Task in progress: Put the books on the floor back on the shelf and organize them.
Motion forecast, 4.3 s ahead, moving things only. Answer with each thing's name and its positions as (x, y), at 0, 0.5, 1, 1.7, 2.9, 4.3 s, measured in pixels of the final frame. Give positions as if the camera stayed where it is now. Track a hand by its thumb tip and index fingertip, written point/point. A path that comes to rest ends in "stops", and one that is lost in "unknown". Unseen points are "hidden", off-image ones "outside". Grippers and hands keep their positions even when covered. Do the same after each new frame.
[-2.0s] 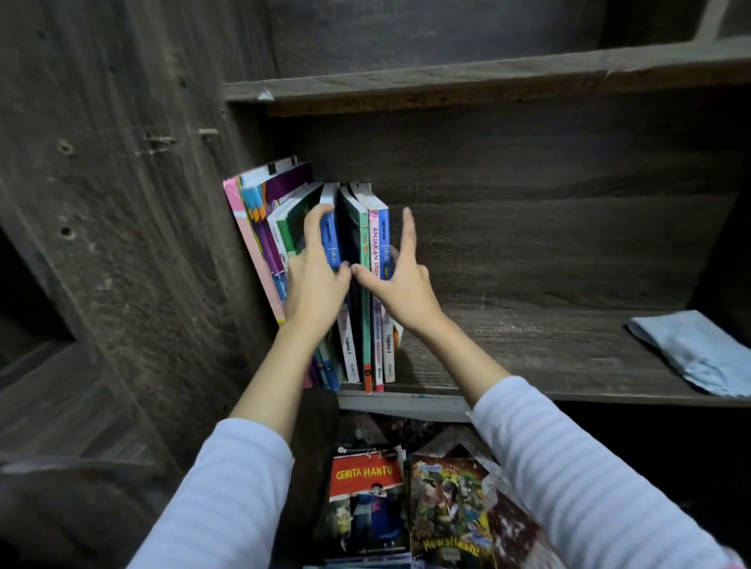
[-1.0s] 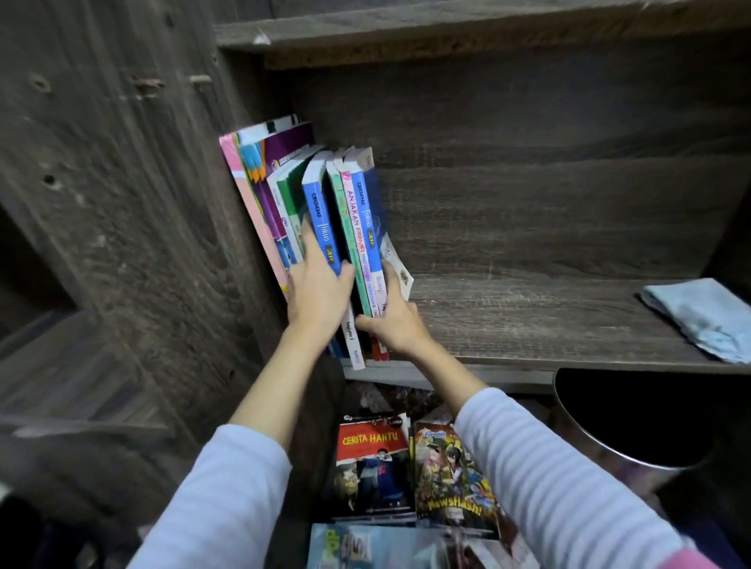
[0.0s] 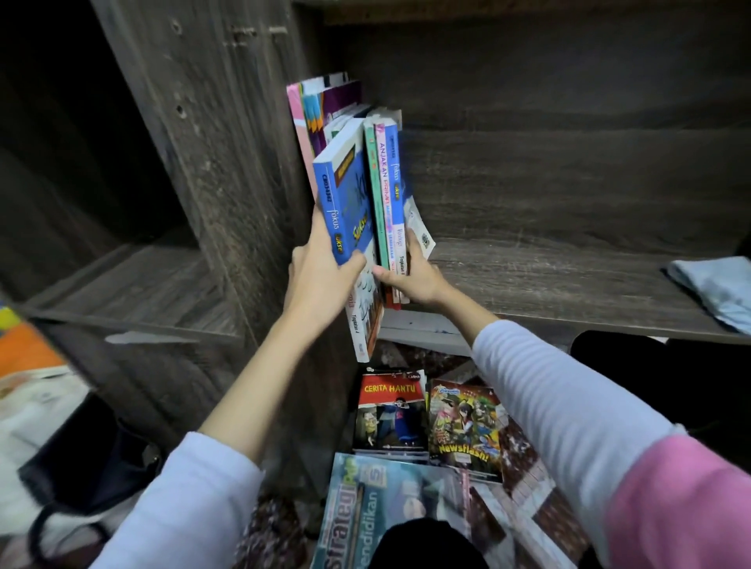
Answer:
blue and white Fokus Kimia book: (353, 232) (358, 234) (432, 172) (412, 181) (413, 209) (395, 208)
left hand: (359, 249)/(334, 191) (376, 236)/(358, 165) (462, 171)/(444, 80) (424, 184)/(396, 134) (395, 191)/(354, 141) (363, 260)/(344, 256)
right hand: (364, 269)/(400, 225) (345, 343)/(380, 256) (410, 320)/(453, 209) (395, 257)/(423, 197) (412, 231)/(415, 232) (381, 294)/(406, 236)

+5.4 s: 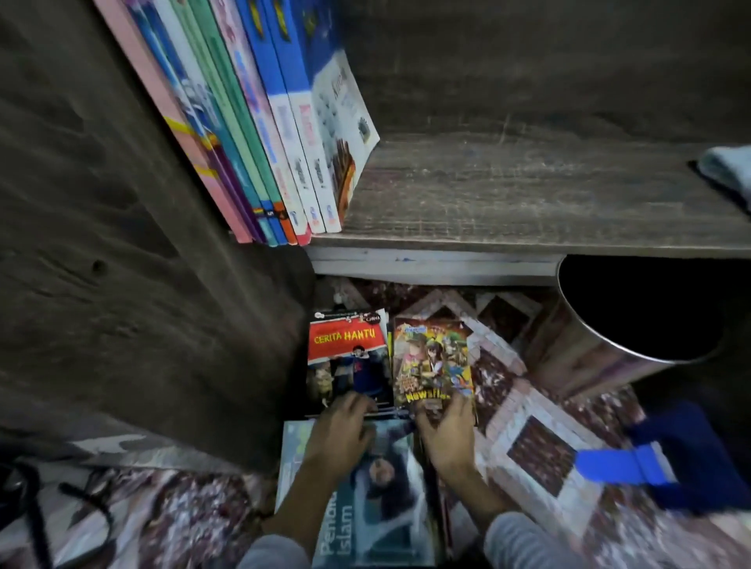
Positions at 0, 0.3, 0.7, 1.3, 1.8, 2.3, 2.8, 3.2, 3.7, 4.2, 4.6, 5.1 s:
blue and white Fokus Kimia book: hidden hidden hidden hidden hidden hidden hidden (615, 298) outside outside (704, 187) (642, 192)
blue and white Fokus Fizik book: hidden hidden hidden hidden hidden hidden hidden (644, 317) hidden (728, 202) outside (703, 284)
teal Strategi PdP book: (358, 495) (369, 473) (373, 474) (375, 480) (381, 490) (439, 483) (593, 515) outside hidden outside (747, 301) (649, 291)
left hand: (373, 417)/(376, 397) (399, 444)/(410, 401) (398, 432)/(410, 404) (398, 451)/(412, 409) (410, 474)/(422, 424) (452, 471)/(438, 412) (522, 449)/(483, 326) (515, 304)/(506, 353) (708, 120)/outside (640, 109)/(662, 139) (566, 170)/(571, 180) (555, 190)/(528, 218)
right hand: (418, 404)/(447, 389) (412, 439)/(447, 429) (404, 450)/(440, 444) (399, 463)/(421, 449) (416, 484)/(413, 445) (464, 455)/(463, 421) (528, 411)/(558, 382) (724, 393)/outside unknown

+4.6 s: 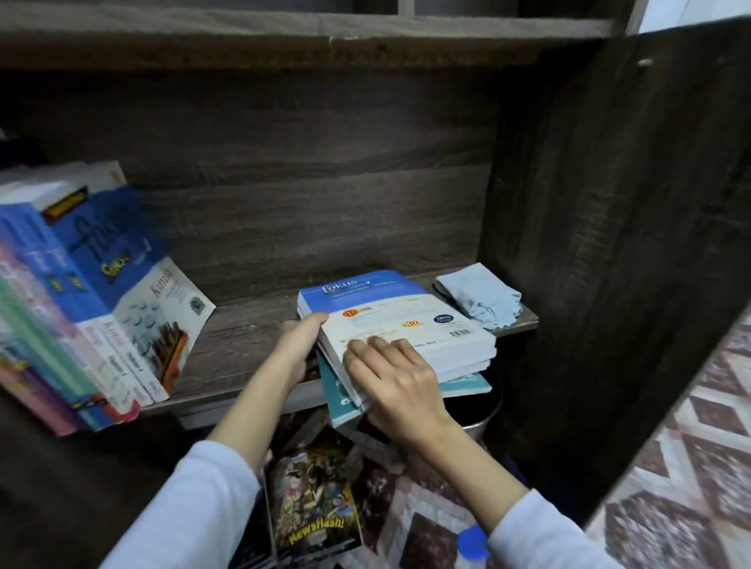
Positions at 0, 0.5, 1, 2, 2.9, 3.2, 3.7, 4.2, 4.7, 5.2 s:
blue and white Fokus Kimia book: (393, 319) (381, 321) (374, 321) (365, 325) (117, 260) (118, 280) (133, 286) (114, 291) (106, 322) (106, 322)
blue and white Fokus Fizik book: (452, 368) (423, 375) (375, 332) (375, 332) (375, 332) (375, 332) (375, 332) (375, 332) (368, 332) (374, 333)
left hand: (329, 317)/(334, 322) (332, 328)/(324, 349) (323, 329)/(320, 337) (311, 336)/(318, 346) (111, 204)/(40, 127) (112, 257)/outside (117, 281)/(58, 183) (97, 285)/(44, 180) (325, 331)/(303, 334) (330, 349)/(320, 360)
right hand: (355, 369)/(349, 354) (339, 387)/(337, 360) (435, 313)/(468, 324) (395, 330)/(394, 325) (167, 359)/(166, 298) (132, 380)/(151, 311) (159, 414)/(191, 343) (182, 394)/(198, 342) (395, 330)/(442, 319) (404, 333)/(423, 340)

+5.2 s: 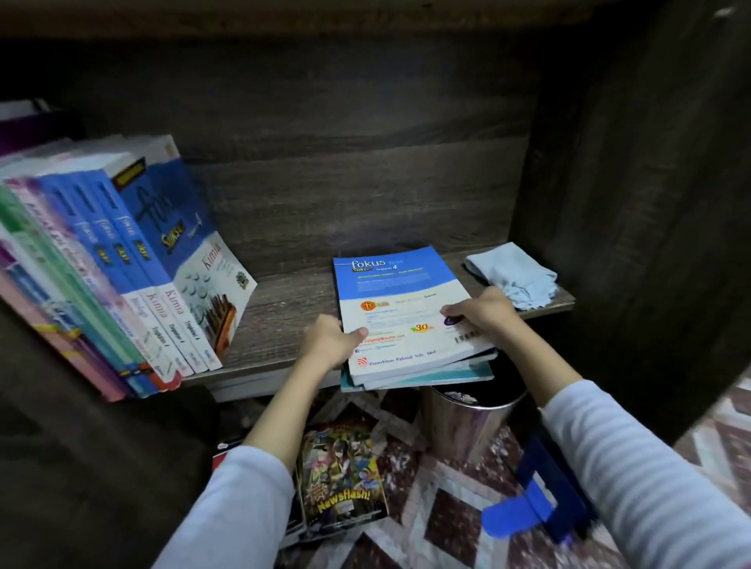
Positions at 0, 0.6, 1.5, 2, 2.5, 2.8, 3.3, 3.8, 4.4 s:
blue and white Fokus Fizik book: (408, 310) (399, 281) (134, 221) (145, 251) (149, 253) (138, 277) stops
black Hot Tips book: hidden (420, 315) (420, 315) (420, 315) (420, 315) (420, 315) (405, 316) (395, 323) (333, 254)
left hand: (364, 325)/(352, 336) (363, 264)/(343, 262) (168, 217)/(82, 129) (191, 251)/(126, 137) (181, 249)/(116, 145) (188, 222)/(104, 110) (383, 332)/(341, 346) (359, 348)/(335, 353) (300, 223)/(271, 211)
right hand: (439, 310)/(458, 318) (420, 287)/(442, 260) (174, 323)/(193, 270) (208, 383)/(220, 310) (217, 367)/(233, 307) (306, 294)/(298, 263) (441, 317)/(477, 313) (425, 336)/(437, 329) (355, 279)/(365, 222)

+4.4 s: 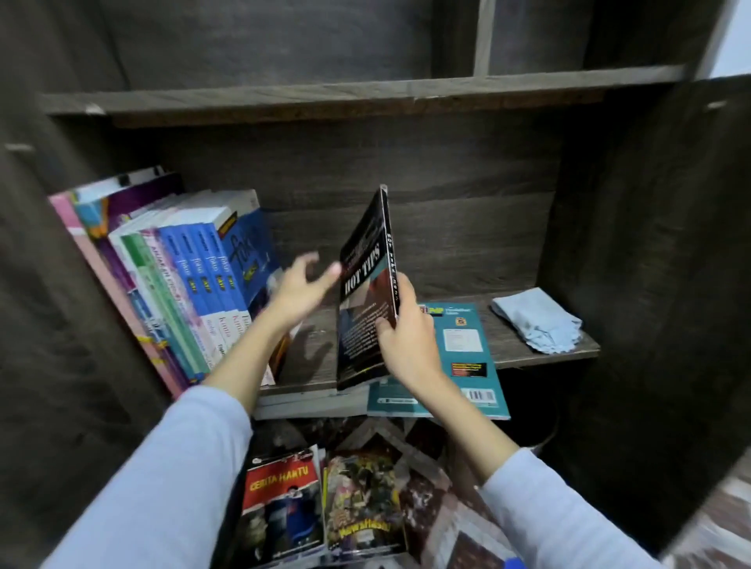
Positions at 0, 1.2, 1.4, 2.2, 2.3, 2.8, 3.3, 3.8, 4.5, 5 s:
black Hot Tips book: (367, 293) (254, 285) (254, 286) (256, 277) stops
teal Strategi PdP book: (446, 361) (446, 361) (446, 361) (440, 368) (442, 373) (429, 368) (364, 277) (268, 290) (272, 287) (271, 283)
left hand: (341, 266)/(318, 254) (259, 278)/(224, 213) (251, 277)/(226, 216) (383, 342)/(364, 328) (392, 357)/(369, 355) (371, 365)/(362, 366) (316, 272)/(297, 251) (241, 237)/(241, 205) (252, 269)/(207, 219) (257, 297)/(218, 265)
right hand: (384, 315)/(395, 267) (276, 385)/(282, 316) (277, 386)/(283, 316) (463, 350)/(491, 342) (463, 354)/(495, 345) (449, 360)/(455, 344) (374, 280)/(380, 230) (255, 329)/(255, 280) (297, 305)/(287, 312) (288, 308)/(278, 312)

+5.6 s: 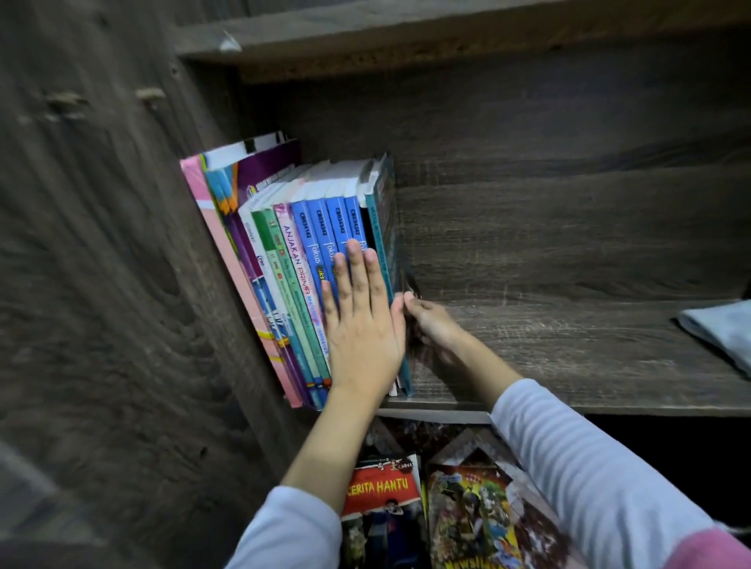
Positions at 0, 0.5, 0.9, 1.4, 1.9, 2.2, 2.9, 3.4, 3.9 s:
teal Strategi PdP book: (390, 276) (396, 273) (405, 273) (405, 248) (179, 377) (130, 426) (188, 410) (270, 350) (252, 339)
left hand: (394, 292)/(357, 251) (391, 230)/(356, 189) (426, 244)/(391, 176) (402, 285)/(366, 201) (108, 374)/(130, 233) (57, 404)/(77, 286) (136, 382)/(154, 297) (226, 310)/(243, 245) (219, 295)/(230, 242)
right hand: (398, 295)/(387, 307) (370, 362)/(407, 305) (410, 370)/(418, 312) (393, 419)/(407, 339) (390, 318)/(403, 231) (326, 249)/(324, 171) (301, 221)/(331, 187) (339, 223)/(333, 180) (321, 224)/(336, 187)

